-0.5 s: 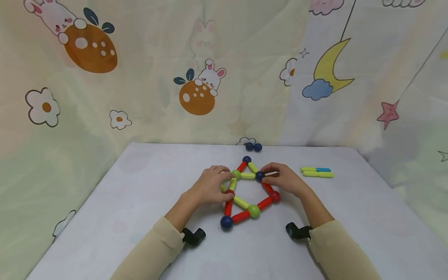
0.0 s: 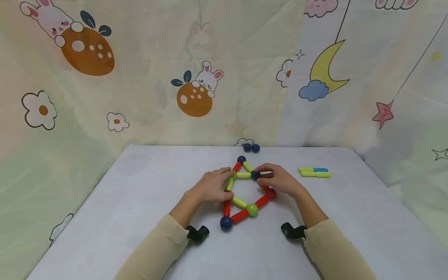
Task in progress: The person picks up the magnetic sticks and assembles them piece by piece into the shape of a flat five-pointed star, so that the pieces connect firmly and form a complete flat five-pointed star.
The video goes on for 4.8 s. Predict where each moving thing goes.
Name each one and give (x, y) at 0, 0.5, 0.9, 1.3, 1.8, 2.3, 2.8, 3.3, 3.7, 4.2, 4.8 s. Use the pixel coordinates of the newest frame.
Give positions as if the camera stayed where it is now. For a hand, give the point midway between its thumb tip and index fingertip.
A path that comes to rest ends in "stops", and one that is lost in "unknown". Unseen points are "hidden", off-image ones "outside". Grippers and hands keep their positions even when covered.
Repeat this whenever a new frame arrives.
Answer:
lime green magnetic stick: (308, 173) (308, 173) (308, 173) (306, 174) (307, 175) (296, 169) (276, 171) (267, 176) stops
right hand: (258, 177) (281, 170) (308, 168) (310, 177) (311, 178) (298, 169) (278, 173) (269, 178) (268, 178) (274, 172) (302, 163)

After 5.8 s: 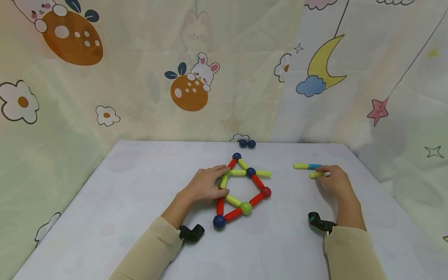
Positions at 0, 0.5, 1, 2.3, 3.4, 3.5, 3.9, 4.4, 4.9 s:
lime green magnetic stick: (316, 174) (312, 173) (299, 167) (276, 184) stops
right hand: (321, 176) (315, 174) (302, 167) (278, 183) (275, 173) (275, 171) (271, 154) (260, 144) (256, 143)

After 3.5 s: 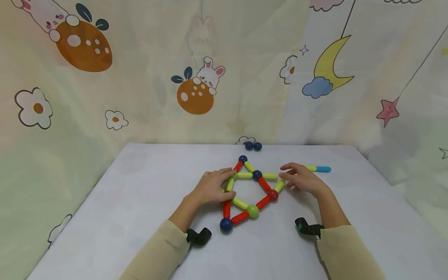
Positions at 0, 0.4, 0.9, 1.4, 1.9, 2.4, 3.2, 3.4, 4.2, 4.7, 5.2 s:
dark blue magnetic ball: (258, 146) (258, 146) (258, 146) (258, 146) (256, 146) (259, 151) (265, 147) (269, 147) (278, 156) (284, 165) (291, 170)
right hand: (282, 173) (277, 156) (266, 146) (262, 146) (260, 147) (260, 151) (266, 144) (270, 144) (280, 153) (286, 162) (294, 169)

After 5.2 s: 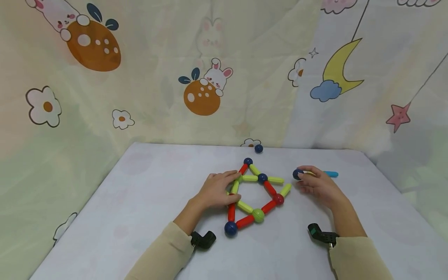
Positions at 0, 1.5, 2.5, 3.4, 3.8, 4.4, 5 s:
magnetic stick and ball star frame: (249, 195) (249, 194) (249, 195) (251, 192) (252, 192) (254, 191) (259, 194)
dark blue magnetic ball: (298, 174) (289, 181) (288, 181) (256, 163) stops
right hand: (300, 173) (290, 180) (292, 178) (287, 179) (284, 189) (281, 184) (282, 180)

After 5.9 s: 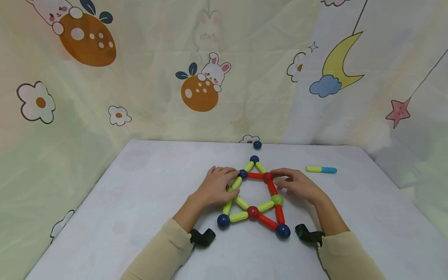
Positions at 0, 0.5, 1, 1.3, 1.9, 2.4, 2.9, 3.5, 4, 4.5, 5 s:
lime green magnetic stick: (314, 169) (314, 169) (310, 174) (307, 173) (295, 173) (284, 178) (280, 179) stops
right hand: (275, 178) (306, 167) (313, 175) (311, 176) (295, 174) (284, 180) (280, 181) (281, 181) (294, 173) (308, 167) (325, 168)

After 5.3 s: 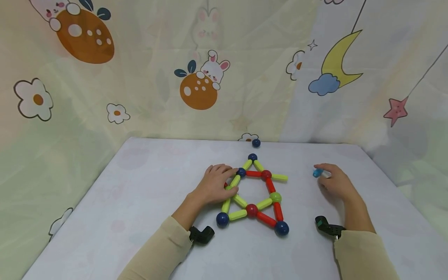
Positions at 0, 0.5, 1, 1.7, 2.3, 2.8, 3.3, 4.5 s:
light blue magnetic stick: (318, 172) (314, 176) (313, 171) (307, 171) (298, 178) (291, 188) (286, 191) (286, 192)
right hand: (321, 174) (317, 178) (316, 172) (309, 172) (302, 179) (294, 188) (289, 191) (293, 165)

